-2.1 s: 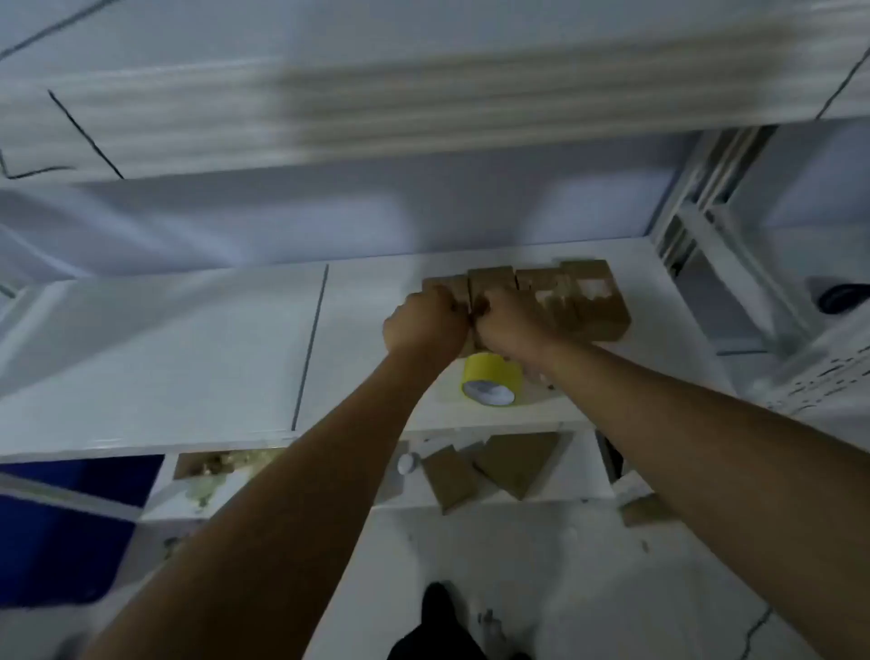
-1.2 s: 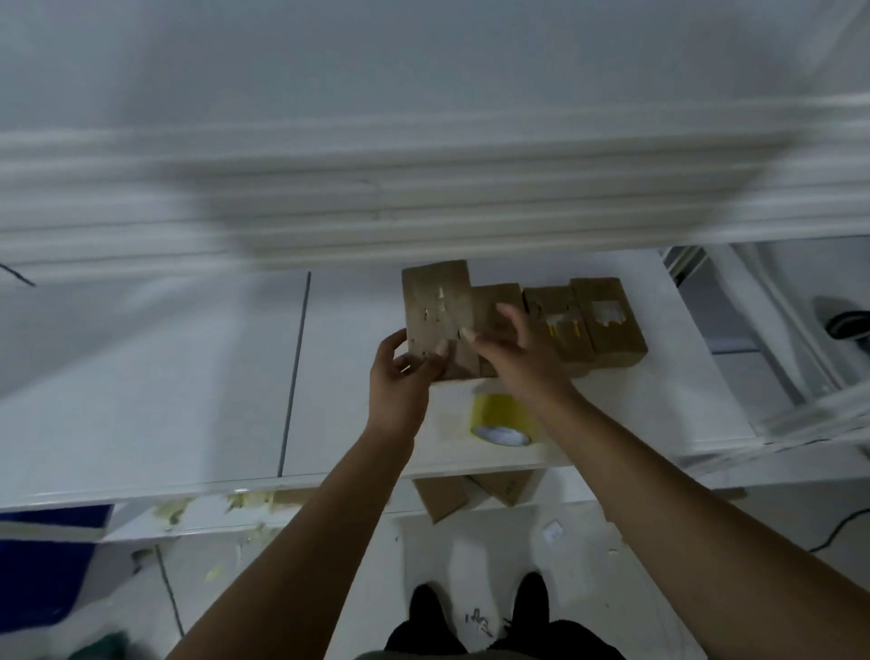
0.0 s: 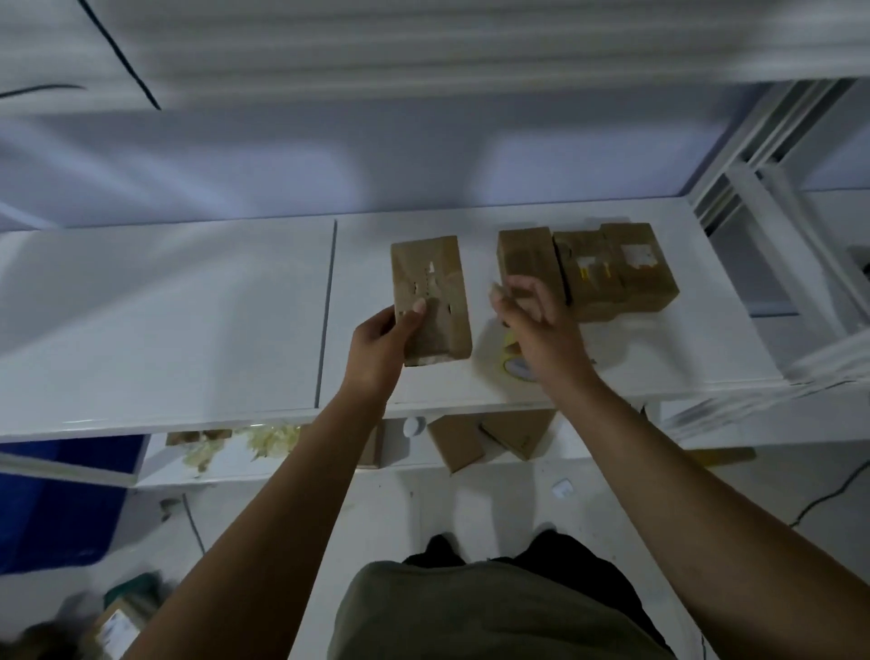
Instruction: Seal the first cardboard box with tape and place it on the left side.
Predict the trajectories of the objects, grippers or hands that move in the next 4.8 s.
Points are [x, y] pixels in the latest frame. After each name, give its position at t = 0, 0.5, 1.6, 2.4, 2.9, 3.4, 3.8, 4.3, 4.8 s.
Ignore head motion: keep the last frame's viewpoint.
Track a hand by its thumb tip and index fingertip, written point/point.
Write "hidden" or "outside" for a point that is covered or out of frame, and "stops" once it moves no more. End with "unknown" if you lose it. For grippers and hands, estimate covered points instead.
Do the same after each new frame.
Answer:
small cardboard box with shipping label: [431, 299] [419, 316] [410, 302] [410, 302] [407, 311] [414, 306] [385, 332] [393, 327] [397, 329]
yellow tape roll: [514, 359] [526, 353] [511, 315] [474, 319] [479, 334] [479, 333] [454, 345] [472, 336] [489, 328]
left hand: [417, 304]/[426, 309] [414, 322]/[401, 298] [445, 324]/[449, 327] [377, 300]/[373, 310] [376, 315]/[370, 308] [415, 309]/[410, 332] [371, 329]/[375, 341] [381, 316]/[359, 325] [384, 318]/[362, 325]
right hand: [492, 288]/[501, 281] [517, 348]/[527, 327] [518, 304]/[519, 304] [427, 292]/[472, 297] [431, 309]/[469, 311] [433, 309]/[469, 313] [461, 323]/[488, 338] [466, 335]/[477, 320] [554, 280]/[568, 302]

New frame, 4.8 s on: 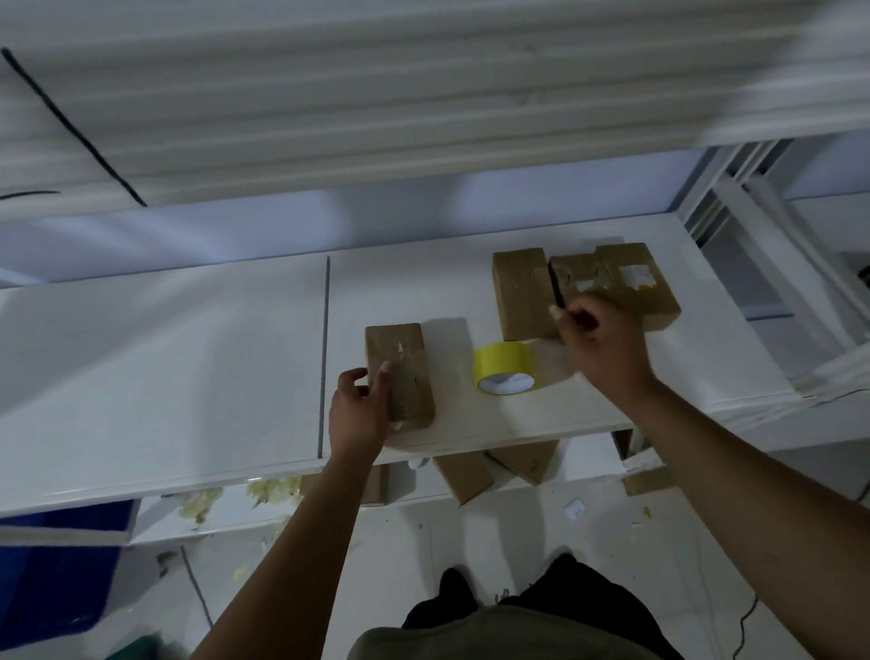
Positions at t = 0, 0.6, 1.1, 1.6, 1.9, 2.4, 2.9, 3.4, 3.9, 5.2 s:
small cardboard box with shipping label: [401, 374] [404, 376] [400, 376] [402, 374] [387, 371] [368, 371] [380, 351] [379, 366] [349, 364] [385, 366]
small pink box cutter: [581, 365] [584, 366] [463, 370] [455, 389] [457, 391] [500, 376] [569, 374] [556, 366] [570, 368] [570, 368]
left hand: [384, 359]/[362, 366] [385, 364]/[369, 373] [389, 362]/[371, 373] [390, 361]/[372, 370] [369, 363]/[364, 373] [362, 360]/[326, 364] [412, 352]/[333, 349] [419, 393]/[343, 366] [402, 418]/[325, 350] [372, 357]/[377, 356]
right hand: [556, 311]/[572, 332] [577, 374]/[576, 361] [467, 373]/[478, 384] [452, 388]/[464, 401] [453, 395]/[466, 401] [496, 380]/[507, 382] [566, 375]/[571, 379] [552, 366]/[567, 371] [381, 358]/[386, 364] [412, 350]/[428, 341]

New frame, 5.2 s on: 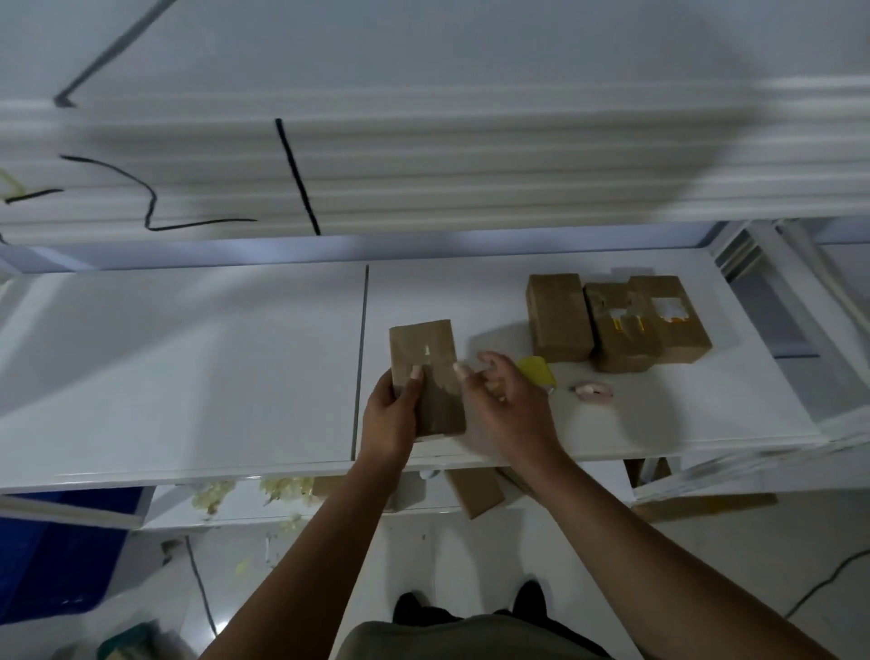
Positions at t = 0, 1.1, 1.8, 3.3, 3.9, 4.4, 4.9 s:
small cardboard box with shipping label: [427, 377] [422, 378] [422, 378] [422, 378] [425, 379] [424, 371] [397, 351]
yellow tape roll: [536, 373] [519, 383] [524, 391] [489, 371] [498, 387] [496, 388] [478, 352]
left hand: [416, 368]/[418, 367] [494, 398]/[502, 400] [481, 406]/[476, 376] [370, 361]/[373, 361] [382, 372]/[384, 363] [415, 361]/[398, 369] [361, 355]/[384, 359]
right hand: [460, 365]/[470, 357] [517, 366]/[517, 361] [516, 385]/[530, 382] [461, 352]/[499, 363] [453, 371]/[490, 370] [457, 365]/[489, 370] [477, 326]/[508, 355]

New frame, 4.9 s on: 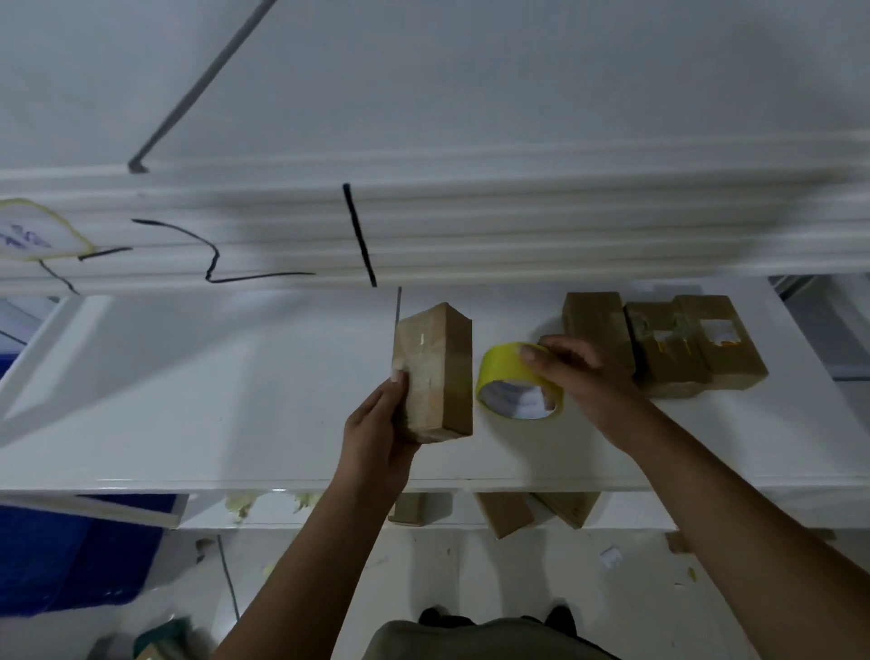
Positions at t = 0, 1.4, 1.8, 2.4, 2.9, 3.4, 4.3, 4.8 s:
small cardboard box with shipping label: [432, 373] [478, 383] [471, 385] [490, 380] [461, 386] [467, 391] [416, 396] [423, 394]
yellow tape roll: [518, 381] [561, 408] [609, 422] [578, 408] [541, 405] [576, 416] [583, 422] [553, 407]
left hand: [396, 377]/[418, 380] [463, 386]/[451, 366] [442, 393]/[453, 397] [440, 383]/[470, 386] [446, 385]/[478, 379] [429, 382]/[501, 390] [418, 393]/[412, 400] [420, 379]/[410, 399]
right hand: [519, 355]/[548, 383] [598, 401]/[559, 397] [578, 392]/[615, 412] [530, 386]/[585, 410] [566, 378]/[586, 413] [531, 387]/[577, 421] [520, 393]/[585, 394] [531, 384]/[544, 372]

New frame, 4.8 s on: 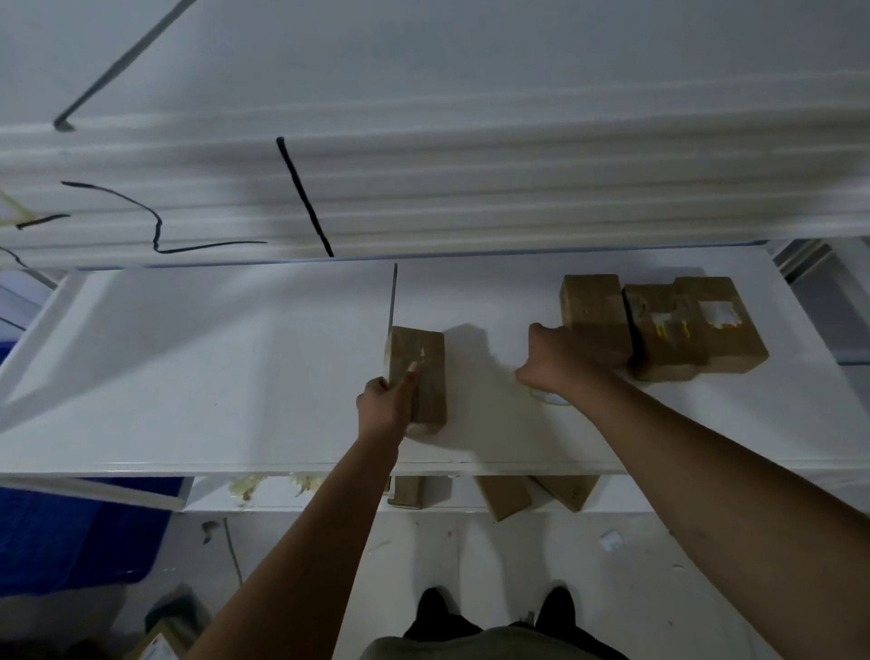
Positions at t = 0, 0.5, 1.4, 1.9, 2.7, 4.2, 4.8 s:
small cardboard box with shipping label: [417, 378] [429, 377] [436, 378] [437, 378] [403, 374] [418, 412] [416, 393]
yellow tape roll: [548, 391] [545, 385] [540, 374] stops
small pink box cutter: hidden [632, 402] [636, 404] [481, 383] [483, 415] hidden hidden
left hand: [414, 363]/[405, 383] [421, 368]/[398, 372] [431, 369]/[418, 378] [433, 370]/[418, 376] [387, 378]/[397, 379] [418, 406]/[423, 414] [363, 402]/[413, 382]
right hand: [526, 367]/[539, 356] [493, 370]/[512, 350] [629, 405]/[638, 403] [475, 378]/[489, 397] [476, 409]/[510, 423] [425, 433]/[445, 409] [487, 440]/[504, 375]

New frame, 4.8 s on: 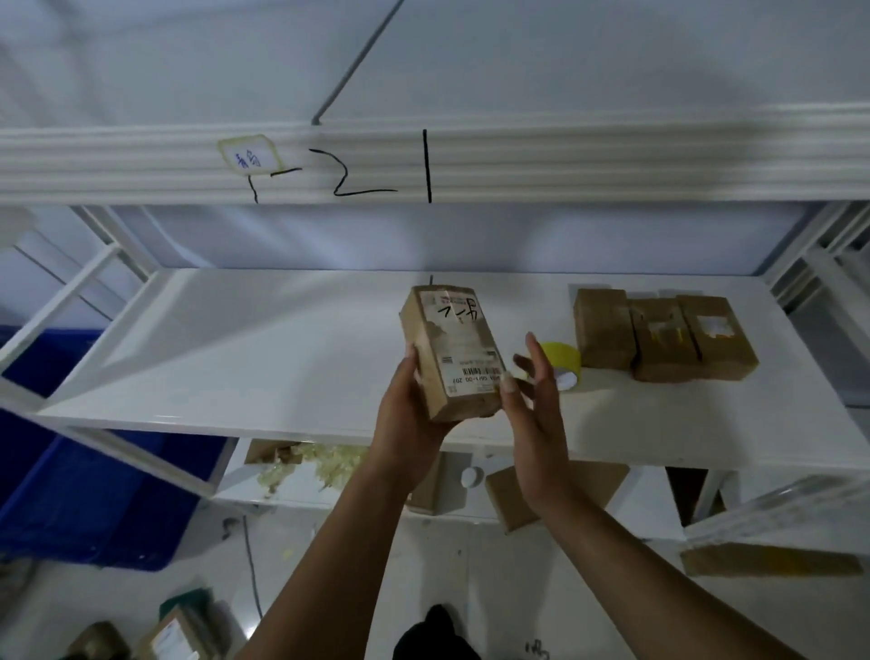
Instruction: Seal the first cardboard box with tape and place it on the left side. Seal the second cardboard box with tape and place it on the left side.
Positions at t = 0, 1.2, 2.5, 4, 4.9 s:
small cardboard box with shipping label: [453, 351] [168, 410] [76, 326] [95, 291] [65, 288]
left hand: [412, 352]/[450, 344] [221, 451]/[219, 423] [81, 340]/[101, 350] [117, 310]/[133, 315] [302, 319]/[316, 323]
right hand: [508, 378]/[524, 336] [234, 441]/[246, 411] [116, 334]/[136, 328] [140, 312]/[165, 303] [325, 319]/[342, 313]

